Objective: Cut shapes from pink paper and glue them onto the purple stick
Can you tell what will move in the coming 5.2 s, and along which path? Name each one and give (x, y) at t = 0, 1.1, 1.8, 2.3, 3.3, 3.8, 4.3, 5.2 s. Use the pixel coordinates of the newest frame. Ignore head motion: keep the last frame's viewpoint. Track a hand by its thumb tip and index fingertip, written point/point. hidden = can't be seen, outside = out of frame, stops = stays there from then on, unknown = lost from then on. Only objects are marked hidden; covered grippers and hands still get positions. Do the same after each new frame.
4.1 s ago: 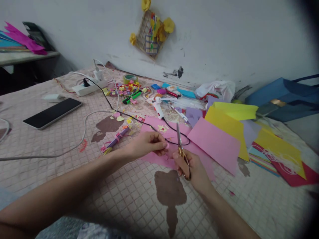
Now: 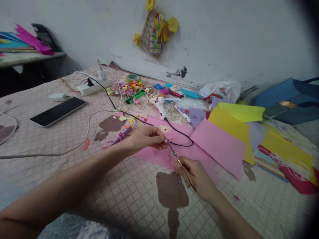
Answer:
gold-handled scissors: (179, 161) (179, 158) (179, 159) (180, 159) (180, 157) (183, 153) (185, 154) (185, 151)
small pink paper piece: (166, 140) (168, 137) (167, 138) (166, 139) (164, 141) (166, 146) (167, 151) (174, 155)
left hand: (168, 139)/(163, 140) (169, 138)/(166, 140) (168, 139)/(164, 139) (168, 139)/(165, 140) (164, 140)/(161, 140) (148, 138)/(150, 141) (167, 154)/(168, 155) (173, 153)/(173, 155)
right hand: (173, 164)/(182, 175) (174, 161)/(180, 174) (175, 162)/(182, 174) (175, 162)/(182, 175) (177, 159)/(183, 172) (180, 156)/(182, 167) (177, 156)/(182, 164) (176, 156)/(177, 160)

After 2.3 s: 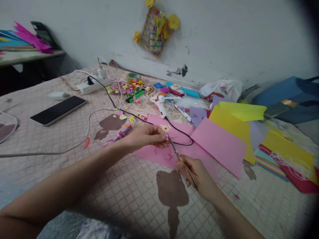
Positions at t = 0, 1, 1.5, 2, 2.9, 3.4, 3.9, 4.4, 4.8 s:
gold-handled scissors: (180, 158) (181, 156) (183, 152) (185, 153) (185, 150) (184, 151) (191, 151) (185, 153) (186, 151)
small pink paper piece: (166, 137) (165, 140) (166, 145) (168, 150) (175, 154) (176, 158) (176, 156) (173, 159) (173, 161)
left hand: (168, 138)/(165, 139) (164, 139)/(161, 139) (149, 137)/(150, 139) (167, 153)/(169, 154) (174, 152)/(173, 154) (177, 157)/(174, 155) (176, 156)/(172, 151) (174, 161)/(170, 154) (175, 162)/(172, 156)
right hand: (175, 161)/(182, 173) (177, 158)/(183, 171) (180, 155)/(182, 166) (178, 155)/(183, 163) (176, 155)/(178, 159) (175, 158)/(176, 163) (179, 155)/(176, 157) (175, 161)/(176, 164) (176, 160)/(176, 163)

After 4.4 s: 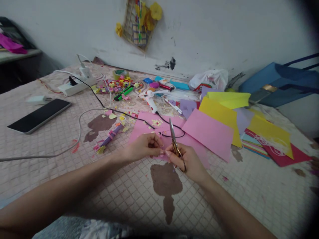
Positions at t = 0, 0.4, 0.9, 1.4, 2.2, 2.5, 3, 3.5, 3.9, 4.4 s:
gold-handled scissors: (175, 145) (176, 143) (180, 143) (178, 143) (168, 148) stops
small pink paper piece: (164, 152) (164, 154) (167, 152) (167, 148) (159, 131) stops
left hand: (166, 153)/(162, 148) (166, 154)/(163, 149) (166, 153)/(163, 148) (167, 150)/(164, 151) (158, 130)/(156, 134) stops
right hand: (167, 154)/(168, 157) (167, 152)/(167, 156) (169, 149)/(170, 152) (168, 149)/(169, 153) (164, 150)/(167, 162) stops

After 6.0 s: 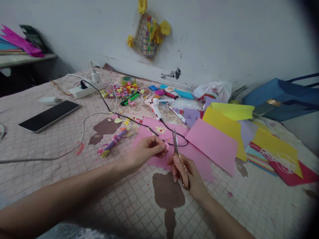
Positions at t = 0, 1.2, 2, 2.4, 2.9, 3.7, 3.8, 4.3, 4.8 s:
gold-handled scissors: (177, 155) (172, 158) (180, 151) (185, 150) (175, 157) (171, 159) stops
small pink paper piece: (166, 146) (163, 139) (172, 159) (171, 155) (166, 143) (163, 138) stops
left hand: (168, 146)/(164, 149) (164, 140)/(161, 142) (172, 160)/(176, 164) (172, 154)/(169, 158) (167, 143)/(162, 147) (164, 139)/(160, 143) stops
right hand: (173, 156)/(175, 170) (168, 161)/(171, 173) (174, 159)/(179, 165) (174, 155)/(176, 161) (171, 159)/(173, 172) (166, 163)/(169, 174) stops

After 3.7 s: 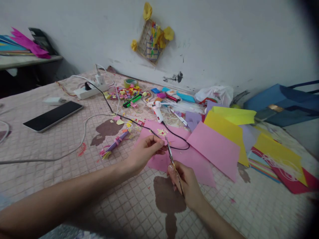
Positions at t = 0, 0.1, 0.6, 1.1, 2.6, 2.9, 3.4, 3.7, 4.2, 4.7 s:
gold-handled scissors: (172, 162) (173, 162) (173, 162) (173, 162) (182, 156) (185, 154) (176, 161) stops
small pink paper piece: (165, 141) (165, 141) (165, 141) (165, 141) (171, 164) (171, 160) (166, 142) stops
left hand: (166, 142)/(163, 146) (166, 142)/(163, 146) (166, 142)/(163, 146) (166, 142)/(163, 146) (173, 162)/(170, 165) (174, 163)/(169, 165) (167, 143)/(163, 146) (167, 144)/(164, 146) (167, 143)/(164, 146) (166, 142)/(162, 144)
right hand: (168, 167)/(171, 178) (169, 166)/(172, 178) (168, 166)/(172, 178) (169, 166)/(172, 178) (173, 163)/(175, 168) (175, 160)/(176, 166) (172, 164)/(176, 175) (171, 165)/(176, 177) (172, 164)/(176, 178) (171, 165)/(178, 178)

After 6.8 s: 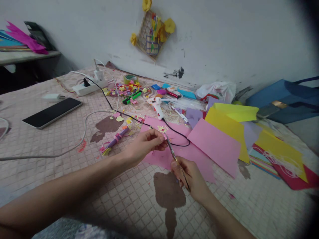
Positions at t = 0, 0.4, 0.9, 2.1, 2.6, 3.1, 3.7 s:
gold-handled scissors: (175, 158) (175, 158) (176, 159) (177, 164) (177, 164) (177, 163) (184, 152)
small pink paper piece: (165, 137) (165, 137) (164, 137) (160, 144) (159, 144) (160, 144) (170, 157)
left hand: (167, 138)/(163, 141) (166, 138)/(162, 140) (165, 139)/(162, 140) (160, 147)/(158, 146) (159, 146)/(158, 146) (160, 146)/(158, 146) (170, 158)/(168, 158)
right hand: (171, 161)/(177, 174) (171, 161)/(177, 174) (172, 162)/(177, 174) (176, 168)/(179, 181) (175, 168)/(180, 182) (178, 167)/(177, 180) (174, 161)/(172, 162)

